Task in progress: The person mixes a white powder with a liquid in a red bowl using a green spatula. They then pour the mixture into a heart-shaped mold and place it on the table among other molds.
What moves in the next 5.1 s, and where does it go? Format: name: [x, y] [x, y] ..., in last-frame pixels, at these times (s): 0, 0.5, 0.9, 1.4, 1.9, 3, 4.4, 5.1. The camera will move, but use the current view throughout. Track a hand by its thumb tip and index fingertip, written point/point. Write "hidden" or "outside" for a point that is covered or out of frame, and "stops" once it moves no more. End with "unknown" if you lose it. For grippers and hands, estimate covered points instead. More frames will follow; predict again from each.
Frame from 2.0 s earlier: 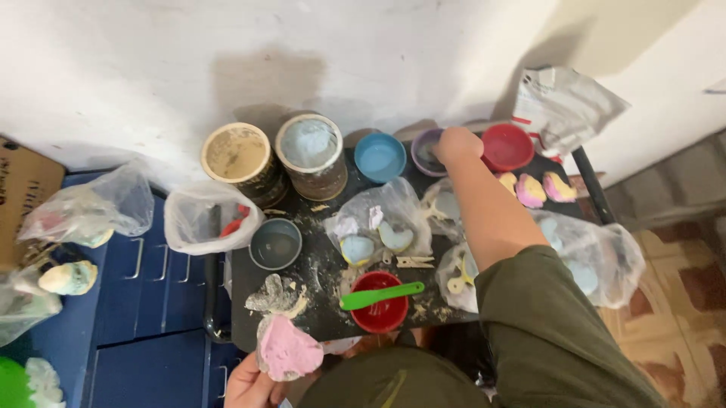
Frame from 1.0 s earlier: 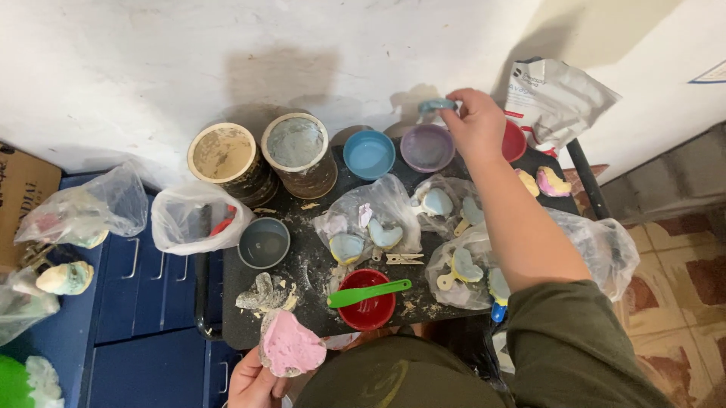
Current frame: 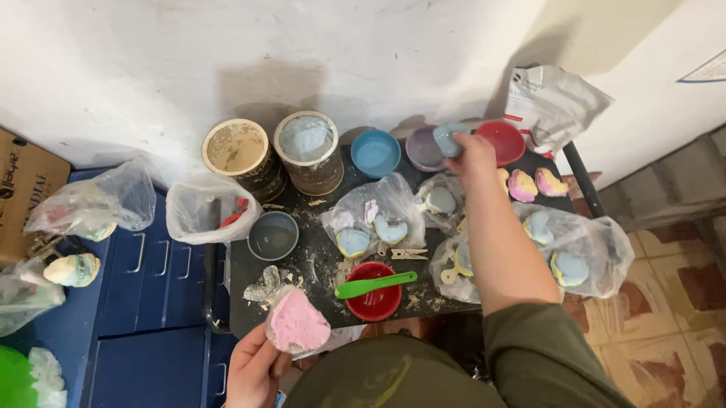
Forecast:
metal dental tray with pink impression: [297, 322] [347, 267] [371, 267] [384, 285] [385, 292] [437, 262] [466, 306] [471, 314]
blue plaster dental cast: [449, 138] [465, 221] [464, 277] [397, 294] [397, 300] [433, 284] [438, 322] [449, 334]
left hand: [281, 334]/[291, 329] [325, 274]/[329, 290] [347, 272]/[351, 280] [368, 278]/[365, 286] [365, 288]/[364, 297] [423, 303]/[424, 243] [478, 337]/[481, 299] [488, 340]/[481, 304]
right hand: [454, 136]/[455, 135] [484, 237]/[479, 196] [471, 312]/[482, 237] [391, 326]/[412, 289] [391, 328]/[403, 296] [431, 329]/[512, 243] [468, 316]/[499, 286] [480, 324]/[503, 279]

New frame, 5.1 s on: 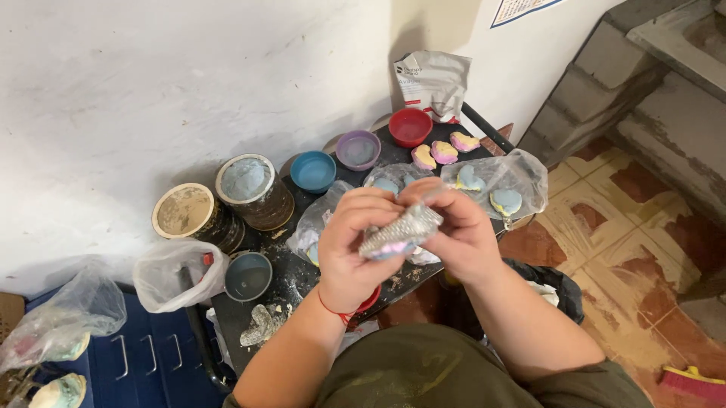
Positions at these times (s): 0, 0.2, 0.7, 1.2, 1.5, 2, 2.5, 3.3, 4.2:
metal dental tray with pink impression: [400, 232] [389, 215] [379, 203] [386, 219] [377, 221] [375, 215] [366, 201] [366, 199] [381, 257]
blue plaster dental cast: [391, 254] [389, 235] [375, 231] [373, 238] [371, 243] [371, 238] [358, 229] [360, 227] [395, 288]
left hand: [415, 241]/[396, 214] [407, 226]/[383, 207] [389, 208]/[370, 199] [403, 240]/[379, 210] [394, 234]/[369, 212] [388, 222]/[366, 207] [370, 206]/[358, 193] [358, 207]/[359, 192] [382, 245]/[367, 236]
right hand: [415, 240]/[417, 202] [417, 264]/[472, 191] [411, 285]/[485, 235] [394, 273]/[411, 282] [412, 301]/[415, 252] [408, 299]/[468, 252] [375, 304]/[416, 240] [404, 276]/[440, 219] [421, 273]/[464, 258]

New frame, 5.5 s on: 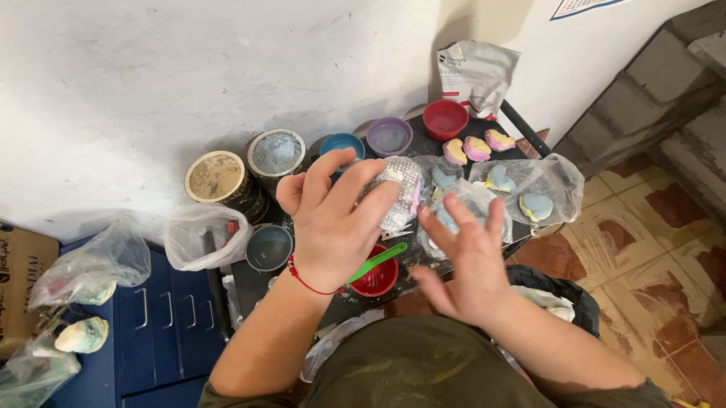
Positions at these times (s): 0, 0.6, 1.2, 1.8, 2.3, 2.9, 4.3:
metal dental tray with pink impression: [398, 192] [396, 183] [360, 159] [290, 298] [316, 266] [310, 273] [310, 273]
left hand: [367, 178]/[392, 191] [367, 194]/[386, 176] [365, 177]/[363, 147] [280, 308]/[285, 300] [320, 269]/[321, 269] [372, 309]/[360, 252] [385, 314]/[367, 240]
right hand: [415, 269]/[436, 218] [403, 261]/[437, 202] [429, 222]/[462, 169] [391, 303]/[380, 270] [396, 297]/[381, 258] [388, 291]/[376, 284] [420, 274]/[414, 280]

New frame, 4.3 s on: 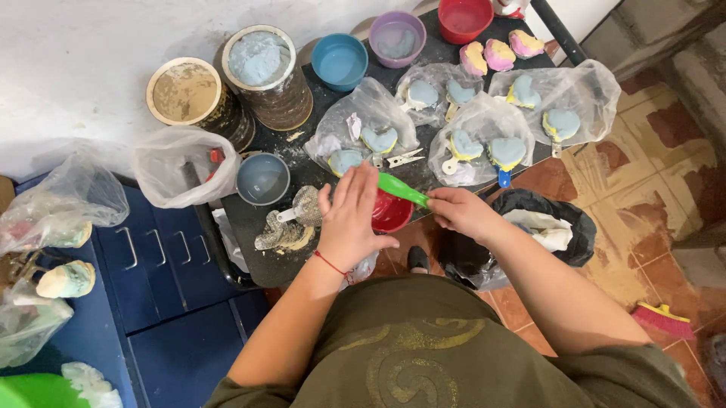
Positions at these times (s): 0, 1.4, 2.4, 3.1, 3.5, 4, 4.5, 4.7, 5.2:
red mixing bowl: [390, 207] [404, 201] [343, 350] outside outside outside outside outside outside
green spatula: [405, 190] [449, 212] [320, 348] outside outside outside outside outside outside
left hand: [396, 248]/[376, 169] [412, 215]/[389, 164] [305, 387]/[300, 356] outside outside outside outside outside outside
right hand: [431, 204]/[424, 211] [468, 211]/[470, 213] [355, 336]/[334, 335] outside outside outside outside outside outside

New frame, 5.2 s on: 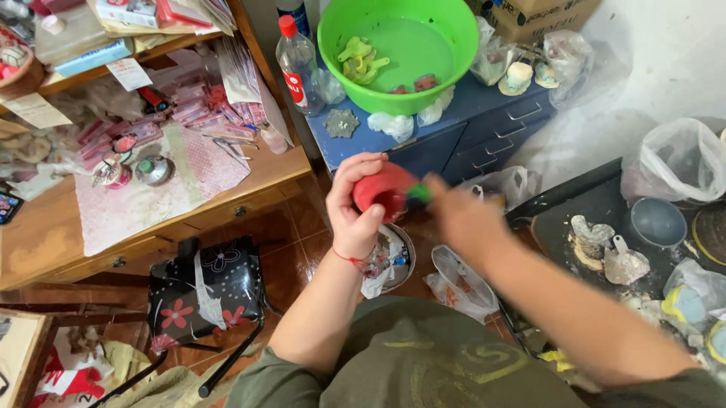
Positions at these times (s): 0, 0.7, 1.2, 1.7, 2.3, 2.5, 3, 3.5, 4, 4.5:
red mixing bowl: [383, 190] [388, 197] [372, 205] [358, 199] [369, 207] [370, 206] [371, 208] [353, 206] [301, 212] [277, 247]
green spatula: [419, 194] [399, 198] [413, 195] [377, 247] [394, 231] [383, 250] [401, 229] [386, 223] [406, 222] [392, 225]
left hand: [385, 211]/[380, 165] [349, 179]/[367, 170] [377, 200]/[363, 173] [350, 203]/[342, 168] [381, 199]/[371, 178] [371, 202]/[360, 174] [350, 185]/[359, 183] [363, 205]/[349, 180] [280, 211]/[272, 194] [240, 246]/[250, 231]
right hand: [435, 205]/[422, 183] [435, 210]/[418, 192] [448, 205]/[429, 188] [395, 260]/[378, 256] [402, 249]/[399, 231] [390, 264]/[375, 259] [425, 229]/[410, 220] [400, 239]/[394, 214] [406, 242]/[399, 228] [396, 235]/[394, 233]

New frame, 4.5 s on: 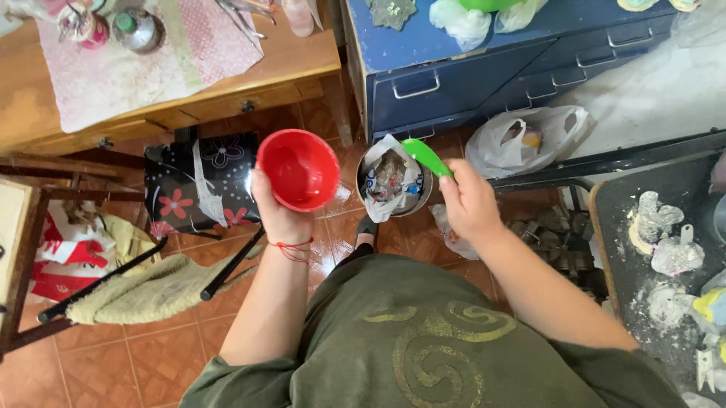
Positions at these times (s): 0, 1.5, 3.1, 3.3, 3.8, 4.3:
red mixing bowl: [298, 170] [668, 338] stops
green spatula: [428, 158] outside outside stops
left hand: [256, 166]/[268, 146] [684, 351]/[683, 308] unknown
right hand: [442, 180]/[439, 176] outside outside outside outside outside

